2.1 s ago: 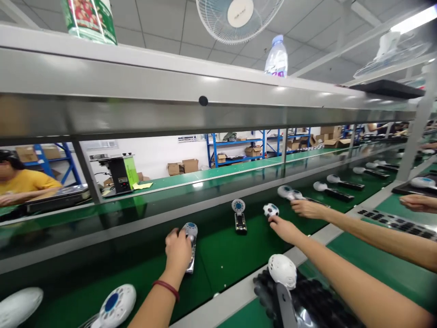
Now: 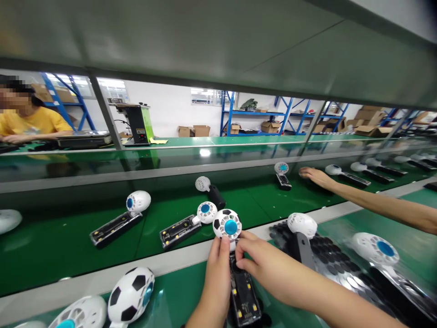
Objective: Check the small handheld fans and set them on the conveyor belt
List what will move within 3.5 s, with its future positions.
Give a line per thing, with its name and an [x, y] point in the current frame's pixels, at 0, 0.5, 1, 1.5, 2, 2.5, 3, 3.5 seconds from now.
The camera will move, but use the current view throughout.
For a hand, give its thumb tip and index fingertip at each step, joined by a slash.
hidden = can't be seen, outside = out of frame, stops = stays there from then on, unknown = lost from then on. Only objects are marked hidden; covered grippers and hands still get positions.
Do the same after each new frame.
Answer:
soccer-ball pattern handheld fan: [236, 267] [236, 267] [250, 256] [264, 181] [324, 169] stops
white handheld fan with black handle: [188, 225] [188, 225] [188, 225] [224, 212] [207, 245] [221, 248] [225, 249] [225, 249]
left hand: [224, 234]/[229, 227] [224, 235]/[231, 230] [226, 233]/[222, 218] [223, 211]/[221, 214] [211, 244]/[210, 248] [204, 247]/[207, 239] [208, 247]/[210, 240] [208, 247]/[211, 240]
right hand: [246, 262]/[244, 267] [244, 262]/[244, 267] [246, 253]/[241, 232] [250, 202]/[247, 193] [244, 272]/[232, 270] [243, 252]/[248, 257] [234, 249]/[236, 255] [234, 248]/[236, 253]

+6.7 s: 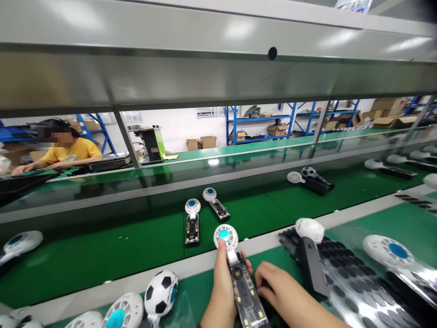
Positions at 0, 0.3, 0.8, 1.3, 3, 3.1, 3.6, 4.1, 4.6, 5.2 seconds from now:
white handheld fan with black handle: [238, 276] [246, 277] [246, 274] [247, 271] [214, 200] stops
white handheld fan with black handle: [193, 221] [193, 221] [193, 221] [193, 221] [246, 206] [245, 204] [225, 241] [224, 257] [253, 269] [251, 268]
left hand: [224, 239]/[243, 252] [233, 243]/[237, 239] [234, 243]/[238, 240] [235, 245]/[237, 239] [251, 201]/[249, 201] [249, 201]/[248, 203] [232, 234]/[229, 241] [219, 250]/[227, 251] [241, 264]/[236, 248] [241, 262]/[234, 248]
right hand: [266, 290]/[261, 291] [252, 271]/[254, 277] [255, 278]/[255, 284] [252, 278]/[253, 284] [252, 282]/[240, 280] [250, 284]/[241, 281] [248, 282]/[240, 275] [256, 267]/[255, 277] [262, 268]/[259, 279] [261, 270]/[253, 278]

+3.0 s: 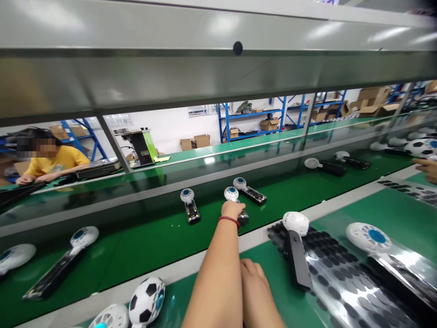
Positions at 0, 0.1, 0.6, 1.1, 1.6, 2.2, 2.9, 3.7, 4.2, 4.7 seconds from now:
white handheld fan with black handle: [236, 204] [234, 202] [211, 244] [209, 259] [236, 267] [235, 265] [237, 265] [235, 265] [220, 226] [258, 195]
white handheld fan with black handle: [61, 262] [61, 262] [61, 262] [61, 262] [61, 262] [61, 262] [61, 262] [61, 262] [61, 262] [182, 222]
left hand: [242, 198]/[240, 198] [239, 199]/[239, 201] [220, 234]/[218, 241] [207, 252]/[216, 251] [229, 263]/[226, 247] [229, 262]/[224, 248] [230, 266]/[225, 248] [230, 264]/[223, 247] [220, 224]/[215, 221] [186, 217]/[185, 218]
right hand: [242, 279]/[231, 278] [241, 281]/[232, 279] [239, 280]/[230, 274] [243, 265]/[243, 275] [248, 267]/[244, 278] [247, 268]/[240, 276] [244, 266]/[246, 239] [251, 258]/[240, 241] [272, 241]/[265, 225] [235, 284]/[226, 286]

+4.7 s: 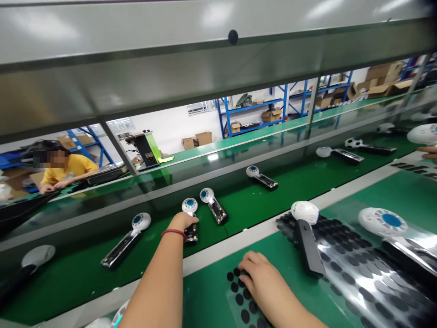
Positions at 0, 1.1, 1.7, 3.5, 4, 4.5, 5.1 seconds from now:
white handheld fan with black handle: [190, 220] [236, 282] [239, 280] [217, 199] [276, 174] stops
white handheld fan with black handle: [126, 240] [126, 240] [126, 240] [126, 240] [203, 211] [210, 240] [242, 276]
left hand: [193, 214]/[192, 216] [221, 261]/[226, 253] [222, 265]/[227, 257] [212, 194]/[207, 190] [209, 214]/[208, 216] [203, 234]/[212, 240] [231, 271]/[224, 258]
right hand: [246, 275]/[238, 277] [250, 275]/[254, 287] [251, 283]/[252, 292] [242, 274]/[235, 275] [240, 277]/[230, 277] [235, 274]/[227, 270] [249, 268]/[252, 278]

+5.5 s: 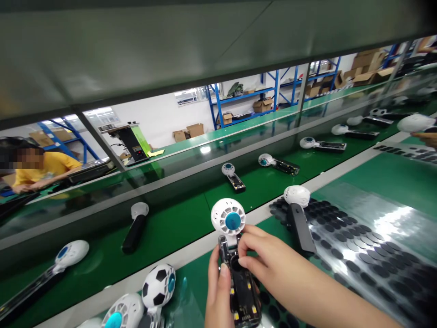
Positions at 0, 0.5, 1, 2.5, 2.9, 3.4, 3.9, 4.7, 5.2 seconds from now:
white handheld fan with black handle: [236, 262] [238, 261] [236, 263] [245, 166] stops
white handheld fan with black handle: [135, 227] [135, 227] [135, 227] [195, 202] [208, 199] [250, 259] [250, 265] [244, 268] [211, 203]
left hand: [225, 259]/[218, 247] [223, 259]/[220, 247] [223, 262]/[221, 250] [197, 199]/[196, 200] [209, 198]/[212, 201] [227, 253]/[232, 244] [231, 259]/[234, 250] [240, 258]/[232, 251] [213, 201]/[212, 201]
right hand: [247, 258]/[248, 267] [248, 260]/[248, 268] [248, 260]/[243, 263] [245, 268]/[236, 272] [247, 278]/[237, 275] [256, 247]/[260, 258] [258, 263]/[262, 271] [251, 260]/[248, 243] [256, 260]/[246, 265]

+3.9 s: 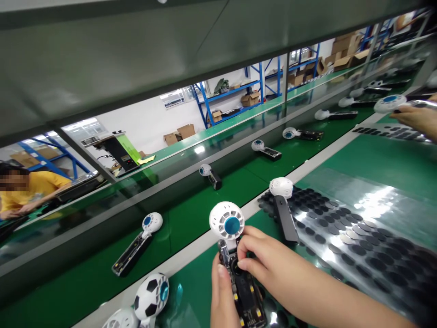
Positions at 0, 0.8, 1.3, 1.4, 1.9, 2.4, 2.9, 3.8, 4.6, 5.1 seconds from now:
white handheld fan with black handle: [236, 264] [234, 265] [198, 205] [199, 192] [248, 164] stops
white handheld fan with black handle: [138, 243] [138, 243] [138, 243] [138, 243] [178, 219] [223, 225] [231, 214] [239, 259] [242, 263] [240, 263]
left hand: [218, 260]/[225, 250] [228, 258]/[223, 251] [202, 204]/[202, 203] [197, 193]/[193, 192] [181, 223]/[179, 227] [215, 242]/[214, 236] [232, 220]/[233, 234] [259, 291]/[227, 262] [260, 299]/[228, 264] [265, 300]/[223, 263]
right hand: [244, 260]/[247, 269] [238, 259]/[235, 242] [247, 256]/[238, 263] [249, 262]/[238, 267] [246, 263]/[237, 267] [240, 246]/[242, 250] [246, 257]/[246, 259] [247, 255]/[250, 263] [251, 262]/[250, 270] [247, 263]/[246, 272]

